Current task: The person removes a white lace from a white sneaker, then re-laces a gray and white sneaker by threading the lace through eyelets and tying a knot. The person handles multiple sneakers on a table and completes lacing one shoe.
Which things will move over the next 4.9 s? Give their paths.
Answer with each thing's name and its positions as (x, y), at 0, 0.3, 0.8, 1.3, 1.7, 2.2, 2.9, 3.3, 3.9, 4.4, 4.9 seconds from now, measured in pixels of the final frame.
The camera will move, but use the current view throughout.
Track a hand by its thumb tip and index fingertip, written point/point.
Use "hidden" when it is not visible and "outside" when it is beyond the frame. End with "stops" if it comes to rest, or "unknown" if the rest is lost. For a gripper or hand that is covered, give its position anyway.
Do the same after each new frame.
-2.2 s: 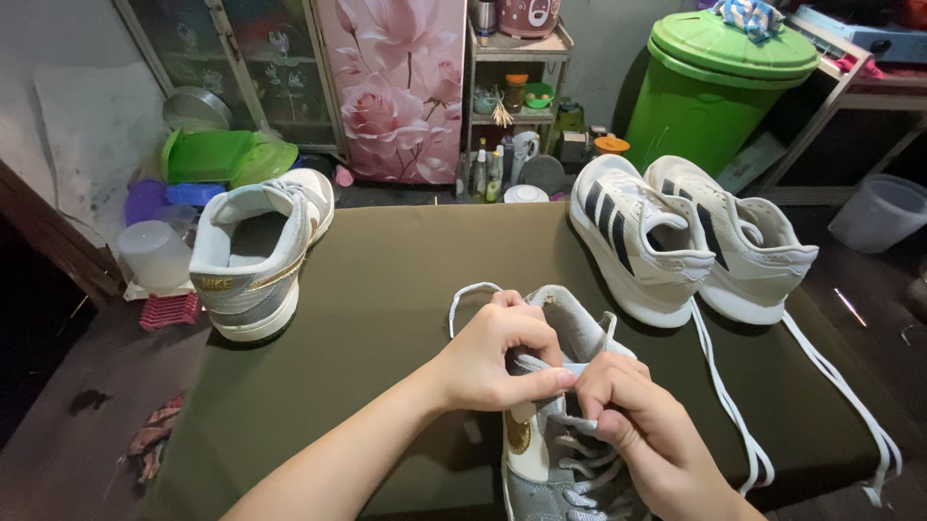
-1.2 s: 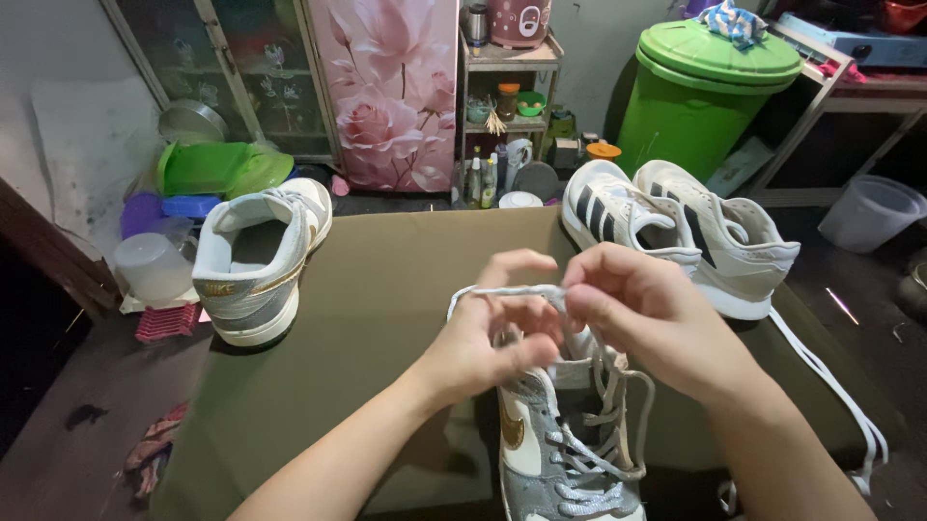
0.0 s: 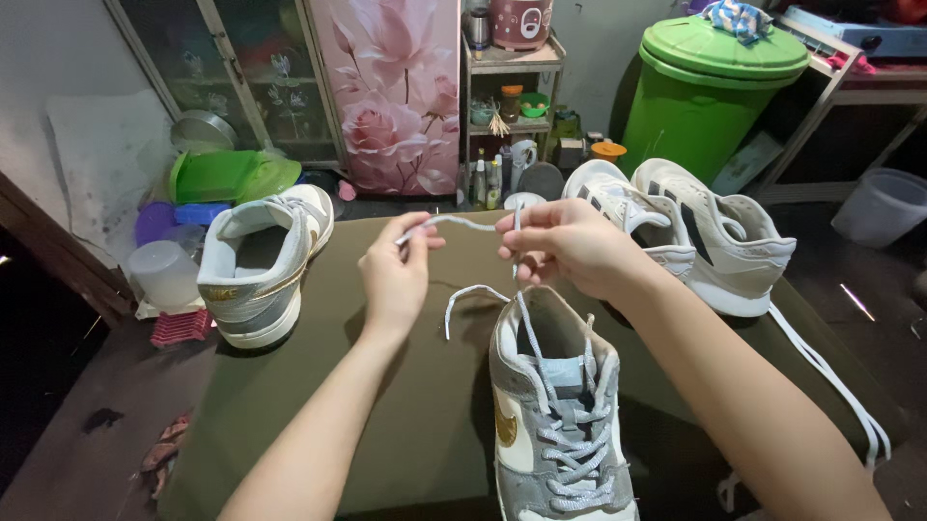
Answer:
gray and white sneaker with gold swoosh: (559, 420) (559, 420) (557, 421) (563, 407) (552, 401) (552, 403) (552, 405) stops
light gray-white shoelace: (565, 420) (565, 419) (595, 431) (595, 431) (606, 408) (611, 421) (617, 436) (609, 434) (596, 437) (552, 319) (582, 439)
left hand: (420, 231)/(425, 218) (446, 262)/(453, 255) (451, 260)/(450, 240) (586, 406)/(592, 387) (603, 430)/(595, 404) (589, 434)/(591, 424) (627, 460)/(603, 412) (599, 424)/(592, 419) (528, 420)/(531, 436) (630, 421)/(615, 398) (538, 411)/(538, 421)
right hand: (512, 239)/(500, 233) (514, 246)/(505, 235) (596, 392)/(591, 369) (621, 402)/(610, 367) (611, 391)/(607, 359) stops

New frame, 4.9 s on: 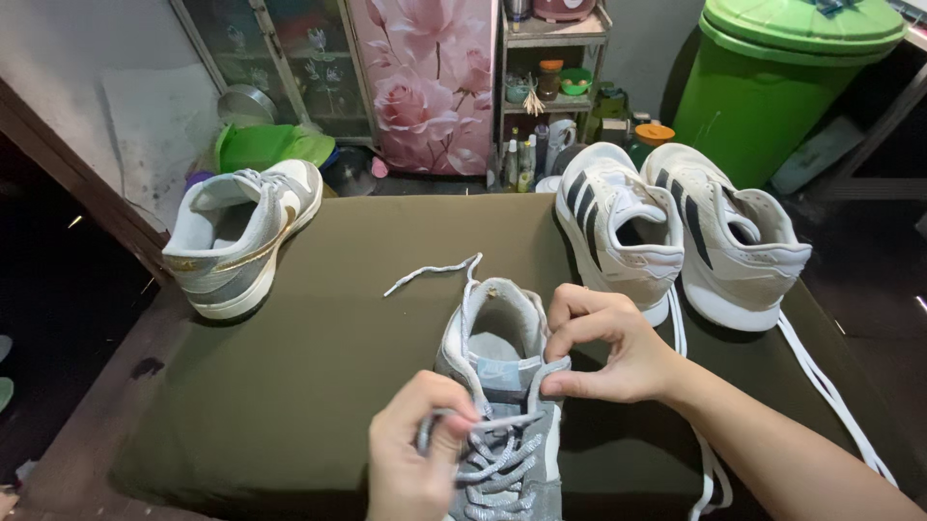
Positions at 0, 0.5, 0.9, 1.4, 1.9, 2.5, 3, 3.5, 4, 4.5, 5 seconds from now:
light gray-white shoelace: (492, 446) (485, 441) (525, 462) (496, 449) (510, 442) (520, 463) (520, 470) (522, 446) (551, 430) (514, 442) (483, 452)
left hand: (463, 410)/(464, 419) (453, 429)/(429, 405) (534, 421)/(534, 399) (464, 426)/(467, 424) (494, 431)/(476, 393) (524, 431)/(524, 424) (522, 451)/(521, 438) (545, 443)/(521, 413) (560, 474)/(546, 459) (507, 427)/(511, 425) (509, 221)/(539, 225)
right hand: (548, 395)/(558, 368) (549, 394)/(559, 369) (549, 393)/(559, 367) (549, 394)/(559, 370) (548, 396)/(561, 370) (548, 394)/(557, 367) (545, 397)/(560, 370) (557, 414)/(554, 379) (550, 418)/(550, 393) (550, 416)/(550, 390) (554, 416)/(558, 390)

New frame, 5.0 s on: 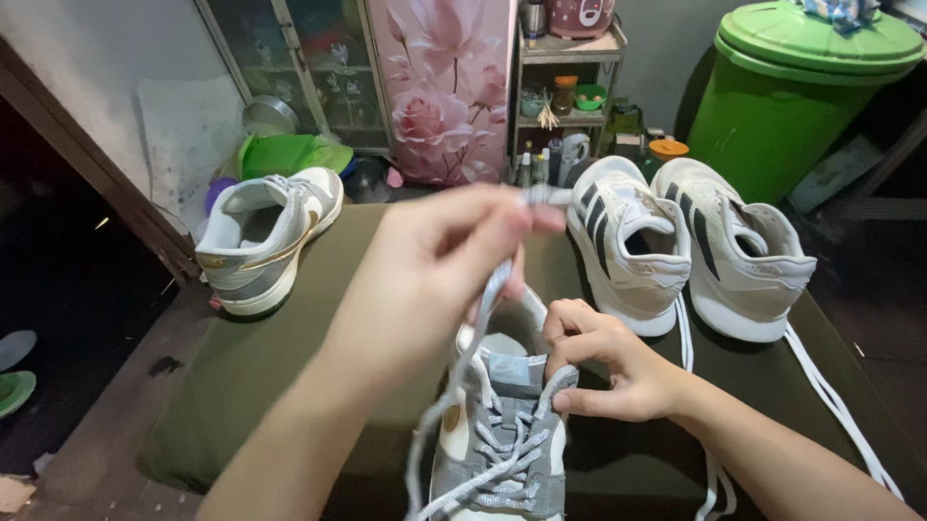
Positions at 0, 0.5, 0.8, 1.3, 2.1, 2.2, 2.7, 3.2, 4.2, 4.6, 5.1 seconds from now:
gray and white sneaker with gold swoosh: (501, 415) (503, 412) (503, 410) (502, 411) (490, 429) (489, 430) (495, 430) (482, 431) (490, 431) stops
light gray-white shoelace: (490, 434) (516, 423) (515, 424) (518, 438) (519, 445) (526, 446) (533, 446) (493, 453) (490, 452) (492, 451) (508, 448)
left hand: (517, 224)/(546, 229) (476, 117)/(497, 121) (460, 148)/(476, 152) (470, 239)/(441, 228) (485, 404)/(498, 380) (492, 402)/(510, 381) (511, 388)/(524, 373) (518, 404)/(521, 380) (520, 386)/(515, 375) (520, 389)/(518, 378) (523, 375)/(512, 366)
right hand: (558, 415)/(563, 390) (558, 412)/(560, 383) (560, 411)/(565, 387) (558, 415)/(570, 381) (584, 416)/(568, 389) (592, 415)/(575, 389) (593, 429)/(593, 405) (529, 447)/(531, 426) (521, 448)/(520, 418) (533, 437)/(537, 419) (555, 437)/(557, 428)

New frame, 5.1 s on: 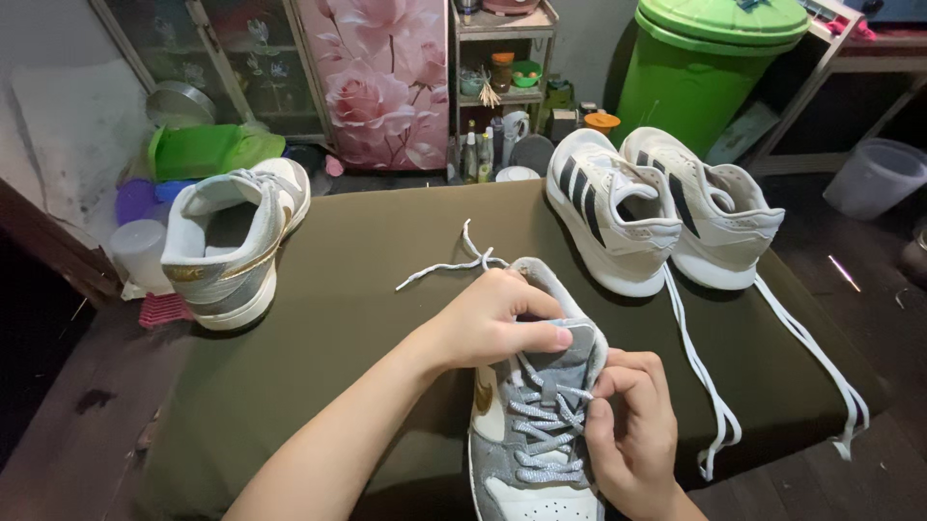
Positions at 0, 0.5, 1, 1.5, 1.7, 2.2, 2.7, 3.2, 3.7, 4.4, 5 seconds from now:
light gray-white shoelace: (550, 414) (547, 422) (554, 419) (560, 419) (554, 425) (567, 411) (559, 414) (550, 417) (572, 407) (543, 418) (575, 402)
left hand: (564, 342)/(545, 337) (567, 349)/(557, 344) (564, 351)/(568, 335) stops
right hand: (594, 396)/(595, 388) (578, 408)/(584, 392) (595, 392)/(589, 392) (615, 422)/(618, 393) (582, 407)/(589, 382) (682, 387)/(656, 394) (619, 427)/(626, 393) (592, 401)/(580, 384) (693, 366)/(691, 371) (570, 400)/(573, 367) (734, 353)/(728, 347)

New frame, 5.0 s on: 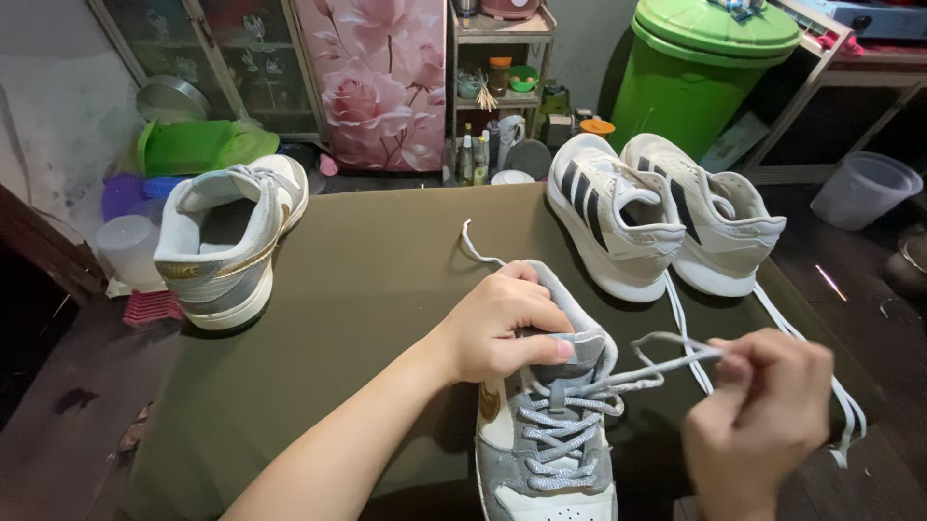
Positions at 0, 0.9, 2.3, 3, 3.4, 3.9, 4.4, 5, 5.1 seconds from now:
light gray-white shoelace: (577, 405) (580, 407) (562, 409) (583, 427) (583, 427) (594, 422) (575, 425) (582, 418) (586, 416)
left hand: (564, 358)/(567, 343) (563, 355)/(564, 339) (554, 358)/(555, 342) (547, 357)/(548, 333) (586, 396)/(590, 372) (569, 421)/(559, 380) (547, 431)/(535, 387) (554, 424)/(548, 391) (554, 417)/(553, 396)
right hand: (734, 357)/(729, 351) (712, 376)/(694, 352) (481, 193)/(468, 188) (574, 337)/(568, 319) (575, 335)/(575, 336) (582, 337)/(577, 341) (568, 372)/(548, 346) (574, 353)/(552, 346) (573, 352)/(554, 349)

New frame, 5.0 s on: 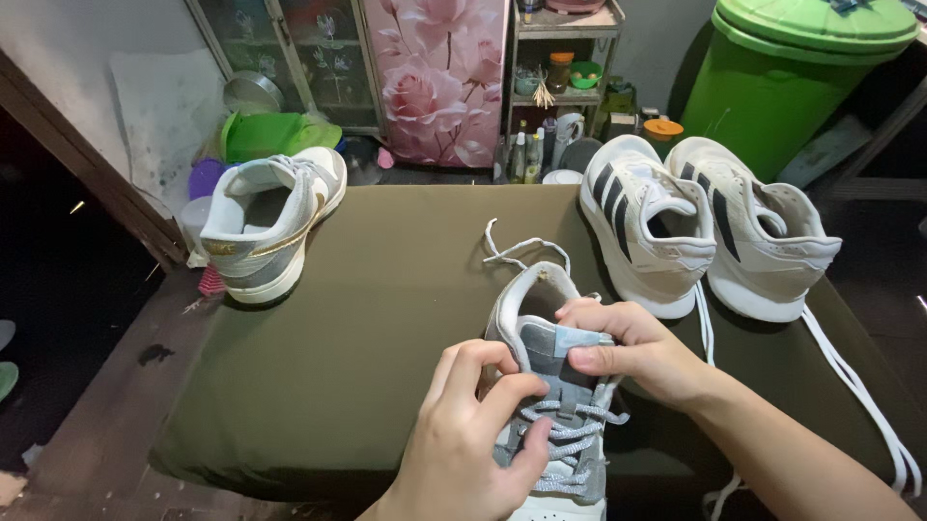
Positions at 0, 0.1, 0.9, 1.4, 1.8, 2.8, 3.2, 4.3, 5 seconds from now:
light gray-white shoelace: (565, 427) (569, 425) (552, 427) (557, 432) (548, 429) (549, 426) (539, 421) (529, 415) (555, 438)
left hand: (543, 430)/(538, 396) (543, 423)/(542, 401) (507, 410)/(510, 400) (543, 409)/(535, 390) (500, 383)/(496, 390) (488, 362)/(480, 363) (487, 386)/(476, 351) (406, 320)/(400, 303) (531, 392)/(523, 375)

